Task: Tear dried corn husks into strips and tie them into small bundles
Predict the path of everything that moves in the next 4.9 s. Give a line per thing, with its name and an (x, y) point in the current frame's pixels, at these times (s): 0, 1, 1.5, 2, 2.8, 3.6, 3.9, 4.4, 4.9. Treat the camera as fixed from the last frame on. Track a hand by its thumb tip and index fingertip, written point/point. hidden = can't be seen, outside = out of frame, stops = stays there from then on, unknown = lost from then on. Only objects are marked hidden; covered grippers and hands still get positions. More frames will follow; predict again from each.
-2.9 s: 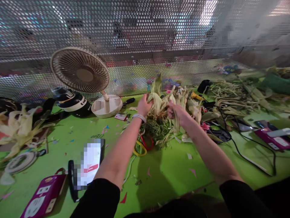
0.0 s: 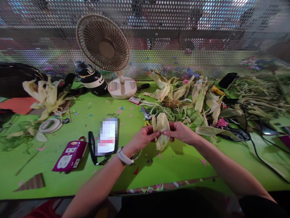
pale corn husk torn into strips: (161, 130) (161, 129) (161, 128) (106, 127) (163, 130) stops
left hand: (162, 133)/(162, 130) (161, 134)/(161, 133) (159, 135)/(159, 137) (136, 124)/(138, 134) (163, 134)/(161, 136) (159, 135)/(158, 138) (159, 134)/(158, 138) (160, 134)/(158, 139) (158, 136)/(159, 138)
right hand: (162, 135)/(161, 134) (163, 134)/(163, 135) (165, 134)/(168, 137) (178, 122)/(180, 123) (162, 130)/(163, 131) (164, 135)/(164, 137) stops

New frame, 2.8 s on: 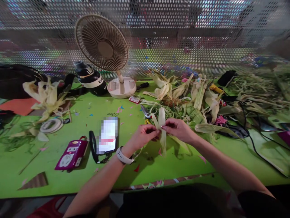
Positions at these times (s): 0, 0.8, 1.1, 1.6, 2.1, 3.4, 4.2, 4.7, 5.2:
pale corn husk torn into strips: (162, 128) (161, 130) (161, 130) (161, 130) (162, 130) (166, 131) (171, 131) (166, 138) (166, 138)
left hand: (163, 132)/(160, 134) (159, 133)/(158, 136) (159, 132)/(158, 136) (159, 132)/(158, 137) (158, 134)/(159, 136) (133, 116)/(135, 121) (159, 127)/(158, 127) (166, 136)/(165, 139) (166, 138)/(167, 140)
right hand: (162, 128)/(162, 130) (164, 132)/(164, 135) (164, 133)/(166, 136) (164, 133)/(165, 135) (165, 134)/(165, 136) (170, 129)/(171, 130) (170, 130)/(174, 133) (167, 137)/(166, 140) (167, 138)/(167, 142)

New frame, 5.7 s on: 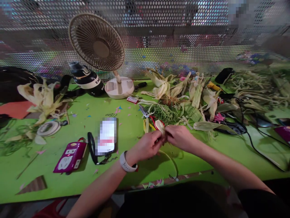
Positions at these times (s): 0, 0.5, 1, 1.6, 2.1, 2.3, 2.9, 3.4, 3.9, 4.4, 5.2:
pale corn husk torn into strips: (161, 131) (177, 124) (162, 135) (161, 134) (160, 136) (165, 142) (124, 121) (131, 123) (143, 120) (153, 119) (153, 121)
left hand: (163, 140)/(162, 143) (105, 135)/(115, 138) (164, 136)/(165, 136) (161, 131)/(164, 136) (163, 132)/(165, 134) (167, 136)/(170, 139) (128, 118)/(132, 119) (134, 117)/(137, 119) (146, 117)/(148, 119) (154, 121)/(156, 121) (153, 123)/(154, 124)
right hand: (167, 133)/(168, 135) (179, 118)/(182, 123) (161, 137)/(165, 138) (161, 136)/(165, 137) (164, 129)/(165, 130) (165, 124)/(167, 126) (143, 122)/(151, 125) (152, 127)/(151, 129) (155, 118)/(156, 124) (153, 120)/(156, 124) (150, 125)/(154, 127)

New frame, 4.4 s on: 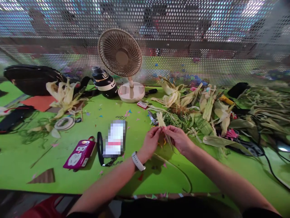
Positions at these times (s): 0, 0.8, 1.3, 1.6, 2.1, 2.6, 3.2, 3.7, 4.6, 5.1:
pale corn husk torn into strips: (163, 127) (163, 129) (162, 129) (162, 129) (163, 130) (161, 130) (165, 132) (147, 121) (162, 129) (161, 129)
left hand: (164, 128)/(165, 129) (162, 131)/(163, 131) (162, 131)/(163, 131) (160, 130)/(162, 132) (164, 132)/(165, 135) (162, 129)/(163, 128) (169, 134)/(169, 138) (149, 117)/(151, 119) (164, 132)/(164, 135) (165, 132)/(164, 136)
right hand: (164, 128)/(165, 132) (161, 132)/(164, 135) (161, 133)/(162, 137) (161, 133)/(163, 137) (162, 136)/(164, 138) (164, 134)/(163, 135) (168, 125)/(168, 126) (170, 161)/(172, 163) (162, 135)/(164, 137) (164, 136)/(163, 137)

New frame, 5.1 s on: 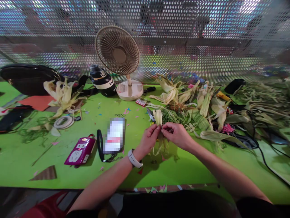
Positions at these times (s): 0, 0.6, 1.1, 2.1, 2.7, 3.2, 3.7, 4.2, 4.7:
pale corn husk torn into strips: (159, 125) (166, 133) (165, 130) (183, 121) (179, 123) (175, 127) (177, 123) stops
left hand: (163, 128)/(162, 131) (166, 135)/(170, 136) (166, 131)/(167, 135) (157, 135)/(162, 132) (170, 131)/(167, 131) (170, 136)/(167, 129) (173, 140)/(171, 138) (171, 134)/(167, 128) (169, 136)/(171, 141)
right hand: (162, 131)/(161, 133) (171, 131)/(160, 128) (166, 130)/(161, 127) (189, 112)/(191, 115) (182, 118)/(186, 120) (182, 116)/(184, 119) (179, 117)/(183, 120) (178, 115)/(184, 119) (177, 115)/(184, 118)

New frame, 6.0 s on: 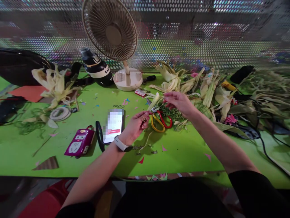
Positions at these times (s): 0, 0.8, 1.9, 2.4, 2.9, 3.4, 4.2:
thin green husk strip: hidden hidden hidden hidden (168, 101) (187, 87) (169, 119)
right hand: (165, 99)/(164, 99) (185, 116)/(184, 118) (170, 103)/(169, 105) (165, 107)/(163, 106) (168, 98)/(167, 99) (186, 79)/(185, 80) (176, 117)/(168, 117)

